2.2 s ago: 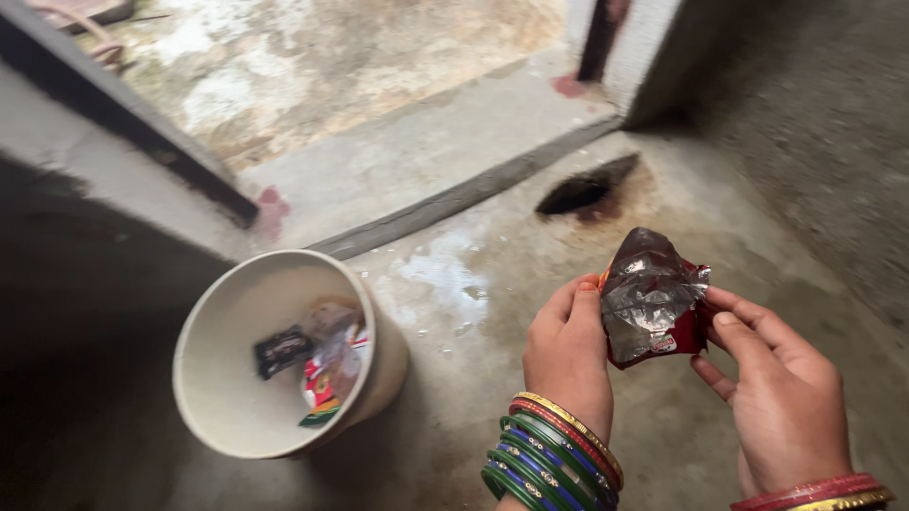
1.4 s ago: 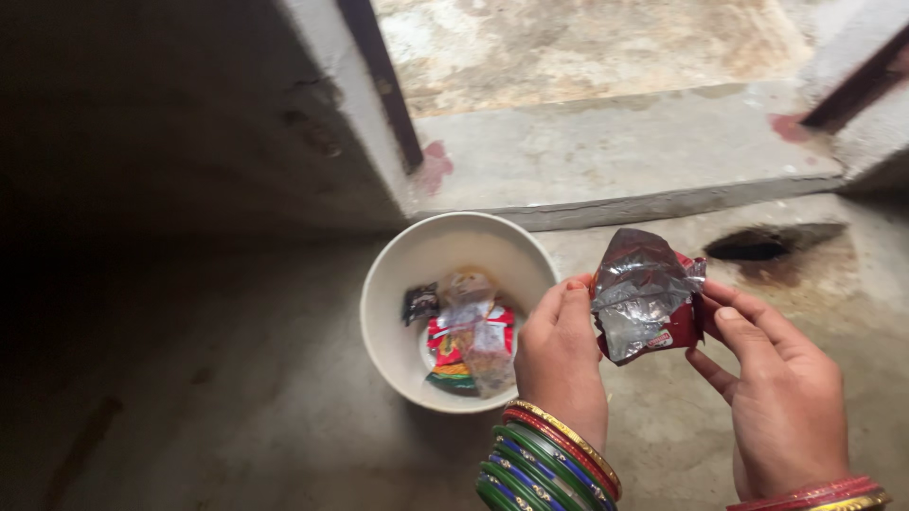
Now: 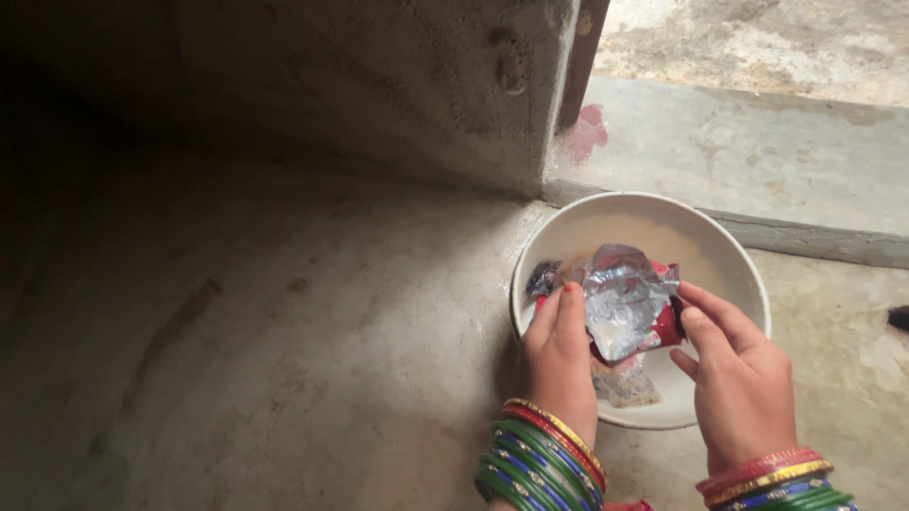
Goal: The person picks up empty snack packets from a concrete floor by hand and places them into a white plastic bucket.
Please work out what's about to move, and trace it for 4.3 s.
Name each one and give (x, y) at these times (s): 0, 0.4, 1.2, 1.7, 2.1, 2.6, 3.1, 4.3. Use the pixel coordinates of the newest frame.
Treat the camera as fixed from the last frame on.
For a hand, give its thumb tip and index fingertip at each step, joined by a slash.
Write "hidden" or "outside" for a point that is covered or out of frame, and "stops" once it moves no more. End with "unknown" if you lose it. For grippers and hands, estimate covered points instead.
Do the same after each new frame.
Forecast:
torn silver and red foil packet: (629, 302) (574, 301) (574, 301) (574, 301) (574, 301) (574, 301) hidden hidden
left hand: (567, 286)/(603, 287) (579, 293)/(561, 276) outside outside unknown
right hand: (694, 311)/(679, 286) (722, 319)/(712, 298) outside outside unknown

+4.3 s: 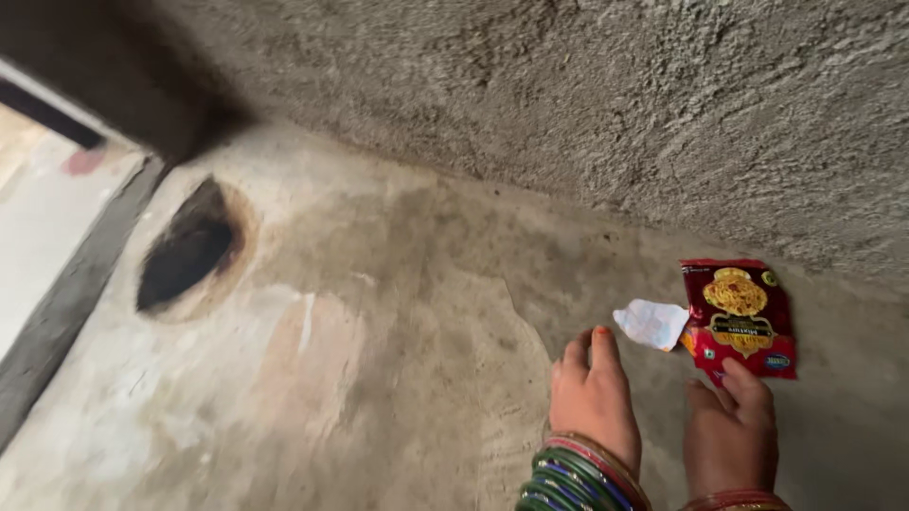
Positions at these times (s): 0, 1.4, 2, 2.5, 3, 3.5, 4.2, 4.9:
red Maharaja Mixture packet: (739, 318) (700, 327) (703, 345) (753, 304) (841, 149) hidden hidden hidden
left hand: (613, 331)/(598, 319) (676, 352)/(643, 351) (655, 352)/(633, 348) (641, 322)/(628, 309) (632, 253)/(608, 230) (536, 179)/(512, 151) (182, 389)/(189, 309) outside
right hand: (692, 377)/(728, 357) (711, 344)/(762, 334) (719, 363)/(758, 353) (758, 345)/(798, 312) (801, 277)/(847, 222) (783, 163)/(841, 69) (619, 230)/(639, 121) (41, 488)/(47, 339)

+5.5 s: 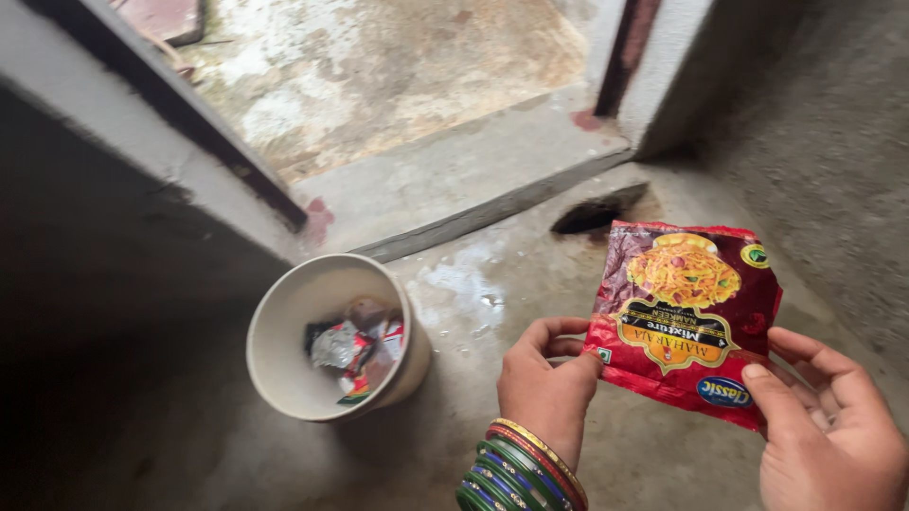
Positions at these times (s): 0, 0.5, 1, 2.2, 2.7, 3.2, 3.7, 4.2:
red Maharaja Mixture packet: (682, 318) (557, 308) (468, 301) (364, 313) (340, 305) (317, 308) stops
left hand: (593, 355)/(585, 330) (451, 350)/(450, 328) (365, 345)/(365, 331) (285, 348)/(297, 344) (287, 324)/(299, 318) (299, 301)/(319, 300) (410, 292)/(417, 288) (597, 292)/(610, 298)
right hand: (756, 369)/(782, 339) (588, 345)/(611, 315) (468, 333)/(488, 301) (345, 317)/(359, 297) (355, 296)/(373, 276) (350, 304)/(364, 284) (463, 314)/(480, 287) (722, 344)/(715, 319)

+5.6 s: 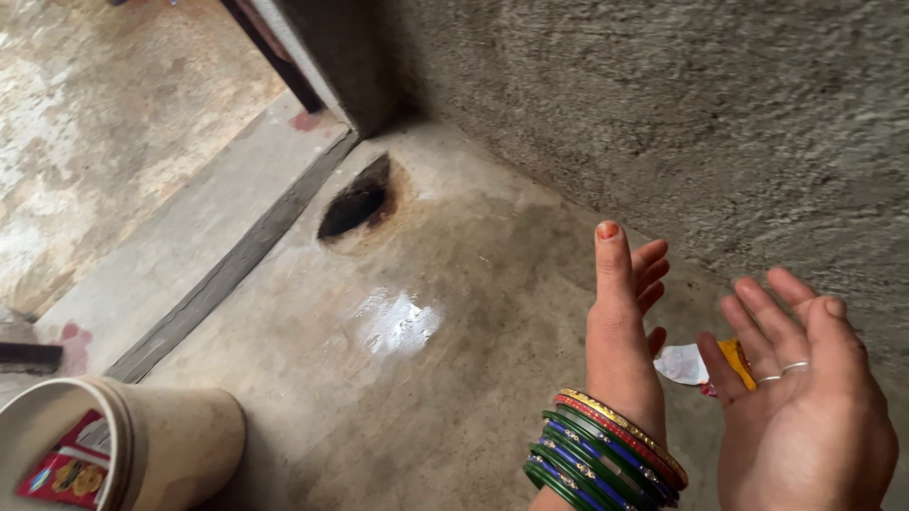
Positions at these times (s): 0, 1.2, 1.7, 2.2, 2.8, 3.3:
red and yellow Aloo Bhujia packet with white torn flap: (719, 365) (719, 365) (719, 365) (703, 394) (697, 388) (672, 390)
left hand: (600, 230)/(658, 245) (643, 331)/(660, 347) (666, 352)/(665, 371) (674, 363)/(672, 376) (675, 369)/(683, 380) (664, 364)/(670, 379)
right hand: (837, 307)/(781, 274) (803, 430)/(786, 412) (746, 403)/(745, 396) (750, 401)/(753, 397) (723, 395)/(744, 398) (704, 399)/(722, 400)

